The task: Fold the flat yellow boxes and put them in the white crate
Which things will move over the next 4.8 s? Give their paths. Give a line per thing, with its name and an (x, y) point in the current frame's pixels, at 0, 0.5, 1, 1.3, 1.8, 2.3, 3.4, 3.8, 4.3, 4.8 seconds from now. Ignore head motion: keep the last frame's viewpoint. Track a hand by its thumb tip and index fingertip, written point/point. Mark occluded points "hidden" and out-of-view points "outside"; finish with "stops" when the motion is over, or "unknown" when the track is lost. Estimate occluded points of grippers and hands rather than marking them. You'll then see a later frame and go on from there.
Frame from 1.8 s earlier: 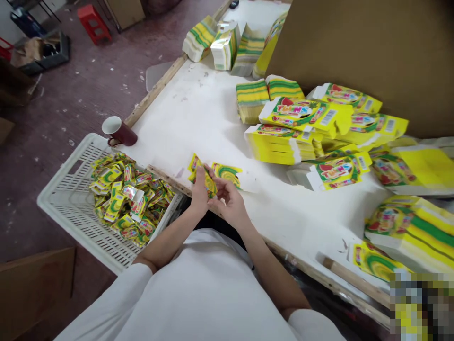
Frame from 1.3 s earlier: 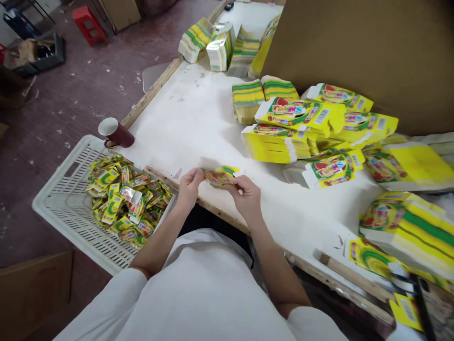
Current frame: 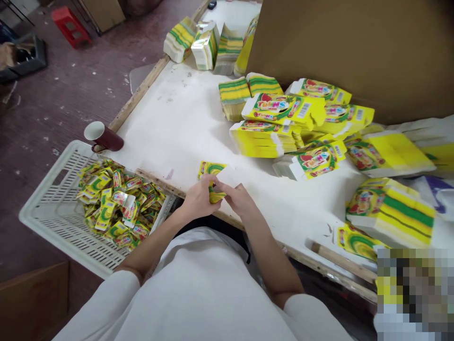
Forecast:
small yellow crayon box: (216, 191) (215, 181) (213, 182) (212, 184) (214, 177) (214, 178) hidden hidden hidden hidden
small yellow crayon box: (213, 170) (213, 170) (213, 170) (213, 170) (213, 170) (213, 170) (204, 178) (202, 177) (202, 178) (216, 175)
pile of folded yellow boxes: (119, 203) (119, 203) (119, 203) (119, 203) (119, 203) (119, 203) (115, 205) (115, 207) (113, 206) (109, 209)
left hand: (217, 199)/(217, 181) (211, 194)/(211, 172) (209, 192)/(211, 173) (208, 193)/(210, 174) (205, 179)/(191, 166) (206, 179)/(196, 168) (141, 199)/(129, 195) (126, 200)/(120, 191) (142, 208)/(136, 206) (137, 204)/(139, 194)
right hand: (217, 182)/(213, 172) (220, 185)/(217, 168) (219, 192)/(213, 183) (217, 193)/(211, 185) (222, 185)/(218, 175) (221, 189)/(218, 180) (223, 185)/(223, 175) (221, 186)/(224, 175) (219, 187)/(228, 171) (226, 189)/(238, 171)

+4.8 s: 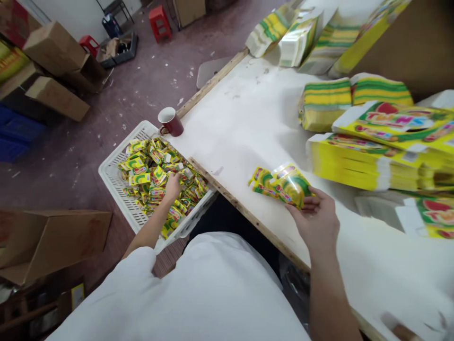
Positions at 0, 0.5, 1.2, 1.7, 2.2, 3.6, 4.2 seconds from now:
small yellow crayon box: (292, 186) (281, 184) (253, 178) (271, 171) (259, 185) (270, 194) (272, 186)
pile of folded yellow boxes: (160, 182) (162, 178) (179, 175) stops
left hand: (179, 185)/(183, 177) (189, 184)/(190, 177) (253, 165)/(269, 169) (248, 164)/(263, 166) (261, 194)/(257, 156) (263, 202)/(271, 181) (257, 195)/(265, 176)
right hand: (284, 203)/(306, 188) (278, 201)/(295, 185) (253, 201)/(264, 180) (274, 185)/(272, 180) (285, 191)/(267, 190) (281, 193)/(271, 191) (277, 195)/(284, 172)

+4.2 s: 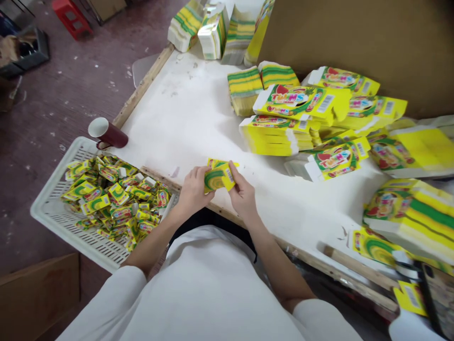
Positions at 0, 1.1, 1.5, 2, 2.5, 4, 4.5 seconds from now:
small yellow crayon box: (219, 177) (214, 180) (214, 176) (212, 176) (208, 181) hidden hidden
small yellow crayon box: (216, 163) (216, 163) (216, 163) (216, 163) (216, 163) (201, 175) (208, 192)
left hand: (211, 189)/(211, 170) (209, 189)/(213, 171) (202, 175)/(188, 162) (202, 173)/(194, 164) (200, 184)/(197, 174) (186, 162)/(203, 167) (205, 187)/(202, 157)
right hand: (224, 184)/(223, 163) (224, 187)/(216, 182) (227, 182)/(219, 173) (224, 187)/(218, 177) (217, 187)/(219, 164) (206, 193)/(210, 180) (230, 183)/(216, 183)

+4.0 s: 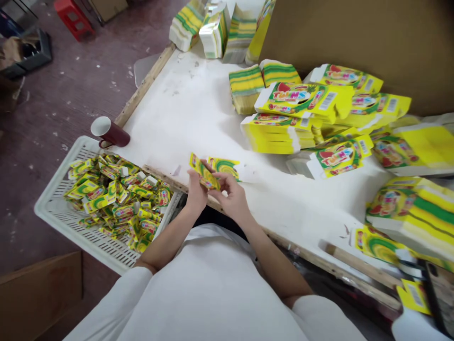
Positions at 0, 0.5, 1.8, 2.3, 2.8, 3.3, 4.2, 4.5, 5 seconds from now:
small yellow crayon box: (204, 171) (211, 187) (222, 186) (217, 179) (217, 179) (220, 180) (113, 174) stops
small yellow crayon box: (224, 168) (224, 168) (224, 168) (224, 168) (224, 168) (224, 168) (205, 181) (204, 175) (206, 196)
left hand: (189, 160)/(205, 165) (208, 185)/(205, 155) (220, 198)/(223, 174) (215, 190)/(215, 172) (214, 189)/(215, 170) (217, 190)/(217, 170) (195, 171)/(209, 165) (187, 167)/(210, 163) (217, 194)/(208, 159)
right hand: (208, 191)/(213, 178) (232, 181)/(218, 181) (226, 182)/(220, 167) (226, 185)/(218, 174) (224, 185)/(219, 176) (221, 188)/(225, 169) (210, 198)/(219, 176) (208, 190)/(211, 176) (227, 184)/(214, 185)

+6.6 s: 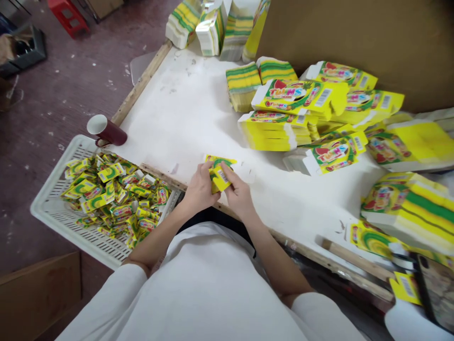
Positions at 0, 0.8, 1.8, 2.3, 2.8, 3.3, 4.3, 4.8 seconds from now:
small yellow crayon box: (220, 176) (211, 178) (214, 176) (207, 175) (212, 177) (206, 180) (108, 189) (108, 189)
small yellow crayon box: (220, 161) (220, 161) (220, 161) (220, 161) (220, 161) (220, 161) (194, 174) (197, 172)
left hand: (216, 189)/(217, 167) (209, 187)/(208, 169) (209, 177)/(203, 168) (205, 177)/(198, 169) (207, 179)/(202, 170) (197, 179)/(191, 173) (175, 158)/(196, 164) (177, 163)/(198, 157)
right hand: (223, 181)/(221, 162) (219, 190)/(211, 178) (219, 185)/(226, 167) (217, 182)/(222, 157) (215, 183)/(218, 160) (222, 174)/(222, 157) (199, 197)/(206, 179) (200, 191)/(205, 175)

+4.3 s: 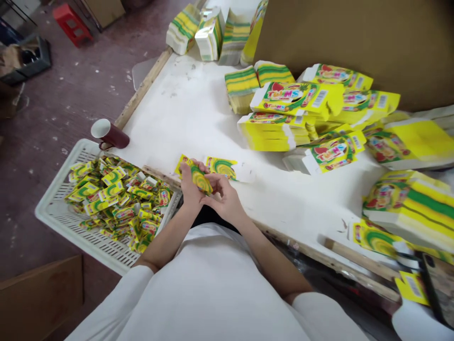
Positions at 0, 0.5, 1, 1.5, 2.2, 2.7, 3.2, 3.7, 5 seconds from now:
small yellow crayon box: (194, 174) (198, 173) (206, 168) (209, 173) (220, 178) (217, 182) (212, 179) (216, 180) (98, 201)
left hand: (176, 159)/(196, 165) (178, 164)/(199, 159) (201, 169)/(203, 168) (191, 166)/(198, 161) (223, 195)/(216, 163) (222, 195)/(218, 171) (217, 196)/(221, 179) (216, 191)/(214, 172) (139, 179)/(117, 171)
right hand: (200, 198)/(206, 180) (201, 192)/(206, 176) (213, 181)/(219, 181) (225, 177)/(219, 179) (233, 175)/(234, 169) (227, 178)/(222, 175) (214, 193)/(209, 173) (226, 184)/(218, 180) (230, 179)/(229, 167)

